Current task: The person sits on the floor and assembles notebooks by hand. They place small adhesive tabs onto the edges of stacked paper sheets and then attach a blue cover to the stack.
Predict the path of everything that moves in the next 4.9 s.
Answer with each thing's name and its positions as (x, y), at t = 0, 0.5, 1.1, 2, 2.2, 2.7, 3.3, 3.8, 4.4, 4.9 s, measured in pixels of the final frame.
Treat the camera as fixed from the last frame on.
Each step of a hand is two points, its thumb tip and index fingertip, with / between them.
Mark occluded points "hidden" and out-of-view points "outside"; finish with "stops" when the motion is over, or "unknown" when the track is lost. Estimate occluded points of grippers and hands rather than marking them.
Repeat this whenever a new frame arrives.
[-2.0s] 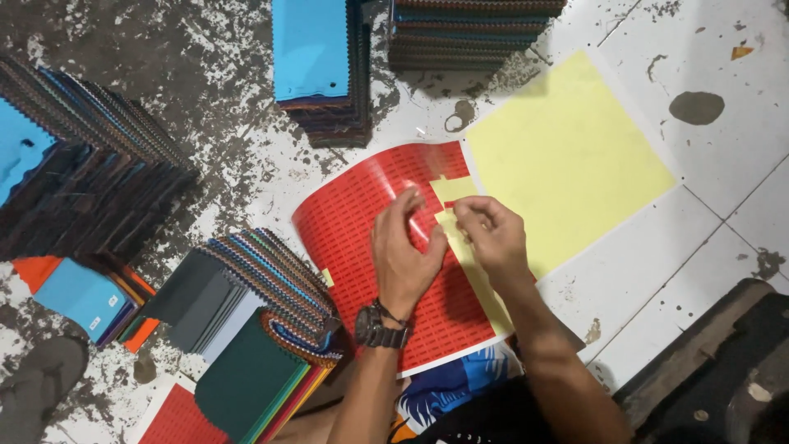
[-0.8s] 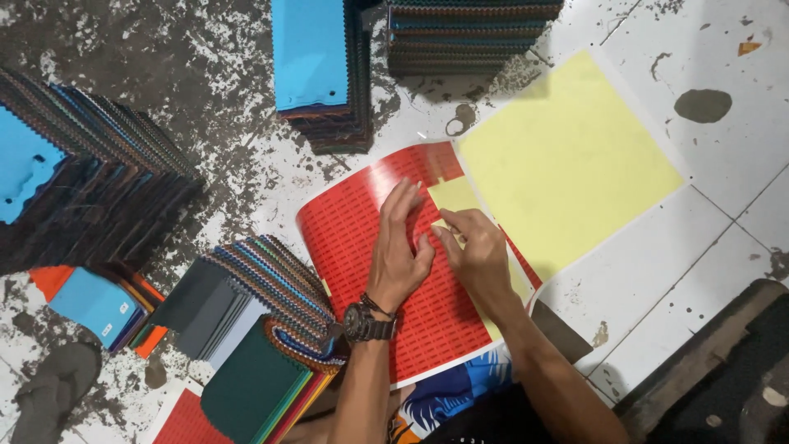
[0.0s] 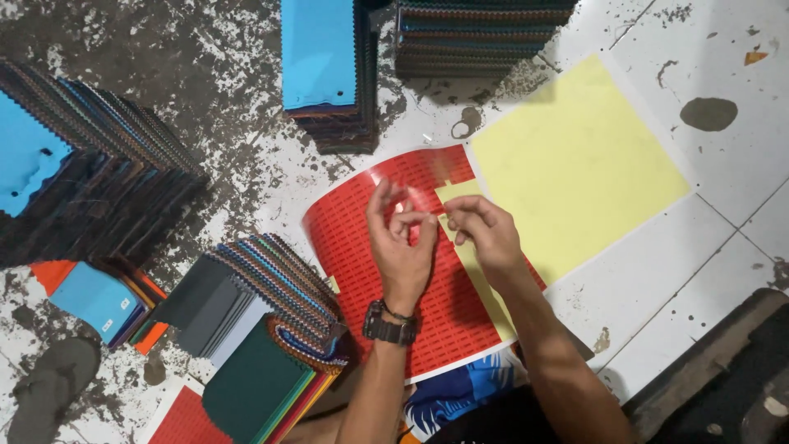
fabric swatch book with blue cover: (234, 338) (234, 338) (234, 338) (234, 338) (234, 338) (263, 327) (274, 316) (257, 334) (257, 334) (272, 319)
small red sticker: hidden hidden hidden (119, 399) (156, 338) (178, 306) (184, 298) hidden hidden hidden
small red sticker: hidden hidden hidden hidden hidden hidden hidden (164, 328) (168, 318) (188, 292)
small red sticker: hidden hidden (222, 291) (5, 430) (47, 392) hidden hidden hidden hidden hidden
left hand: (429, 219)/(379, 180) (427, 220)/(412, 179) (321, 339)/(228, 311) outside/(108, 401) (78, 424)/(105, 367) (170, 353)/(173, 330) (156, 356)/(135, 326) (160, 359)/(116, 328) (170, 350)/(127, 323) (178, 335)/(186, 309)
right hand: (458, 214)/(449, 203) (436, 217)/(443, 210) (364, 269)/(352, 235) (136, 386)/(135, 379) (152, 344)/(160, 333) (183, 304)/(187, 298) (196, 281)/(197, 279) (173, 328)/(177, 320) (178, 321)/(186, 314) (211, 280)/(200, 270)

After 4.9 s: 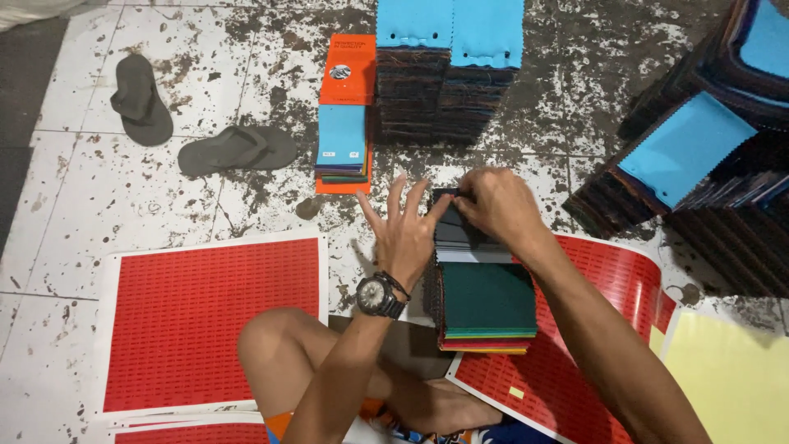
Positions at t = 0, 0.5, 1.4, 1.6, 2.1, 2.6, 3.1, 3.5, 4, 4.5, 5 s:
small red sticker: hidden (415, 185) (445, 198) (445, 196) hidden hidden hidden hidden hidden hidden hidden
left hand: (422, 211)/(443, 203) (401, 209)/(413, 169) (406, 210)/(428, 190) (420, 207)/(438, 202) (402, 208)/(427, 193) (417, 199)/(420, 176) (410, 206)/(432, 188) (418, 213)/(439, 202) (405, 214)/(426, 191) (418, 221)/(448, 214) (426, 220)/(463, 215)
right hand: (464, 203)/(464, 190) (464, 204)/(472, 206) (455, 205)/(454, 206) (451, 203)/(454, 204) (460, 196)/(467, 198) (454, 220)/(455, 211) (449, 205)/(449, 206) (449, 205)/(450, 205) (459, 192)/(468, 199) (481, 257)/(471, 231) (558, 231)/(550, 213)

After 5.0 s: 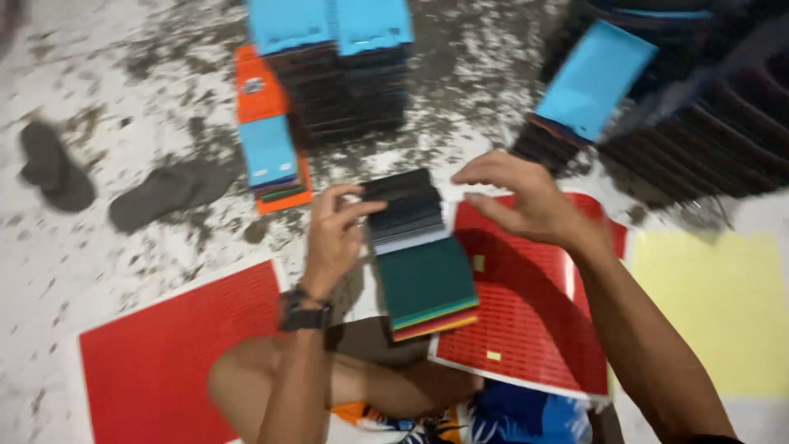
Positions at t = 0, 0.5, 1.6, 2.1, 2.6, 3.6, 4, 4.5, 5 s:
partly peeled red sticker sheet: (533, 294) (544, 290) (563, 294) (544, 303) (545, 303) (531, 298) stops
small red sticker: hidden hidden hidden hidden hidden (255, 211) (304, 179) (321, 168) (319, 175)
left hand: (350, 219)/(386, 205) (426, 233)/(439, 212) (606, 282)/(596, 264) (588, 285)/(601, 252) (589, 286)/(601, 247) (300, 238)/(252, 214) (332, 209)/(297, 183) (350, 203)/(315, 172) (346, 206)/(314, 179)
right hand: (472, 199)/(459, 183) (611, 264)/(602, 269) (604, 277)/(606, 266) (586, 258)/(588, 262) (612, 258)/(608, 258) (386, 185)/(384, 179) (388, 207)/(385, 204) (389, 199)/(378, 192) (391, 190)/(383, 181)

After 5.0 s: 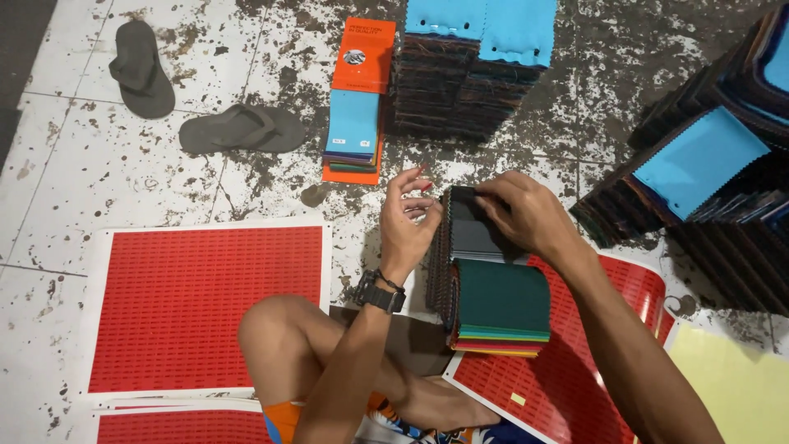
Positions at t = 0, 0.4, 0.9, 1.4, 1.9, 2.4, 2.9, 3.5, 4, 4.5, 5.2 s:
small red sticker: hidden (429, 187) (434, 186) (454, 192) (462, 202) (464, 196) (456, 191) hidden hidden hidden hidden
small red sticker: (422, 169) (424, 168) (429, 166) (432, 168) hidden hidden hidden hidden (462, 191) stops
left hand: (436, 207)/(415, 170) (438, 205)/(418, 170) (443, 204)/(422, 168) (424, 179)/(452, 187) (445, 183)/(456, 200) (439, 203)/(442, 188) (435, 210)/(454, 202) (420, 210)/(439, 176) (435, 211)/(454, 174) (427, 207)/(446, 186) (427, 209)/(448, 185)
right hand: (483, 205)/(478, 194) (481, 215)/(480, 208) (483, 203)/(489, 204) (479, 203)/(471, 191) (474, 209)/(471, 207) (474, 203)/(473, 205) (478, 204)/(477, 204) (479, 189)/(487, 198) (471, 208)/(468, 198) (471, 200)/(467, 199) (488, 198)/(492, 198)

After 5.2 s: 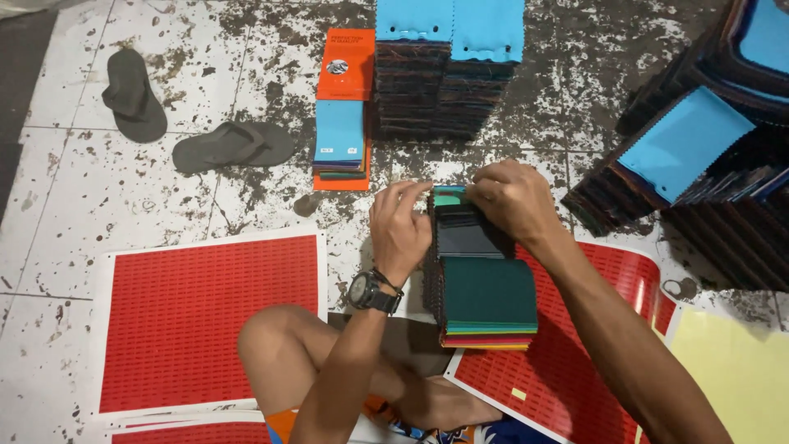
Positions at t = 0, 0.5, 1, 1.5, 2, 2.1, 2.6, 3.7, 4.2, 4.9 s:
left hand: (412, 212)/(431, 186) (423, 216)/(446, 206) (417, 222)/(437, 201) (423, 213)/(443, 204) (477, 263)/(498, 249) (484, 276)/(507, 263) (484, 285)/(504, 271) (453, 205)/(447, 170) (460, 195)/(447, 166) (443, 209)/(450, 166)
right hand: (473, 196)/(476, 197) (488, 259)/(466, 209) (484, 233)/(450, 180) (502, 238)/(481, 220) (484, 344)/(486, 316) (467, 380)/(470, 373) (467, 365)/(493, 378) (492, 261)/(487, 218) (496, 249)/(526, 201) (492, 283)/(503, 252)

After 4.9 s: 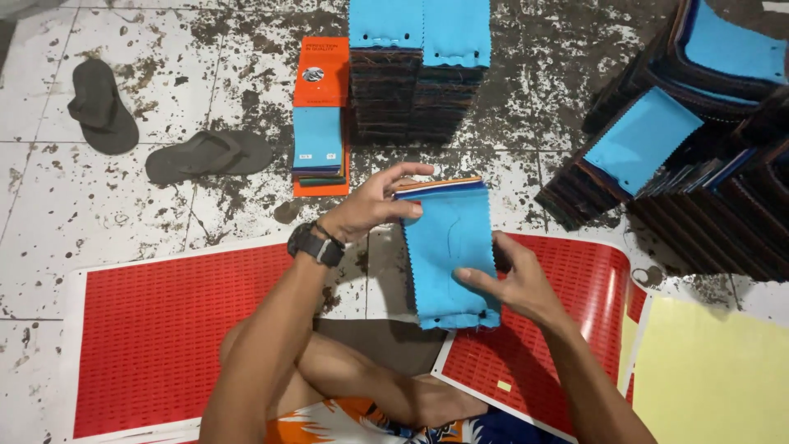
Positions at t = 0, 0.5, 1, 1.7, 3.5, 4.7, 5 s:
fabric swatch book with blue cover: (451, 255) (452, 264) (480, 202) (539, 69) (481, 92) (502, 96) (502, 96)
short stack of blue-covered swatch books: hidden hidden (424, 292) (424, 292) (424, 292) (446, 256) (444, 256)
left hand: (422, 208)/(428, 166) (432, 214)/(437, 200) (460, 151)/(471, 143) (544, 12)/(548, 2) outside (422, 235)/(408, 208) (428, 230)/(415, 205)
right hand: (472, 277)/(482, 247) (476, 321)/(470, 286) (518, 246)/(510, 217) (566, 92)/(570, 103) (493, 115)/(490, 119) (481, 233)/(495, 206) (487, 234)/(495, 207)

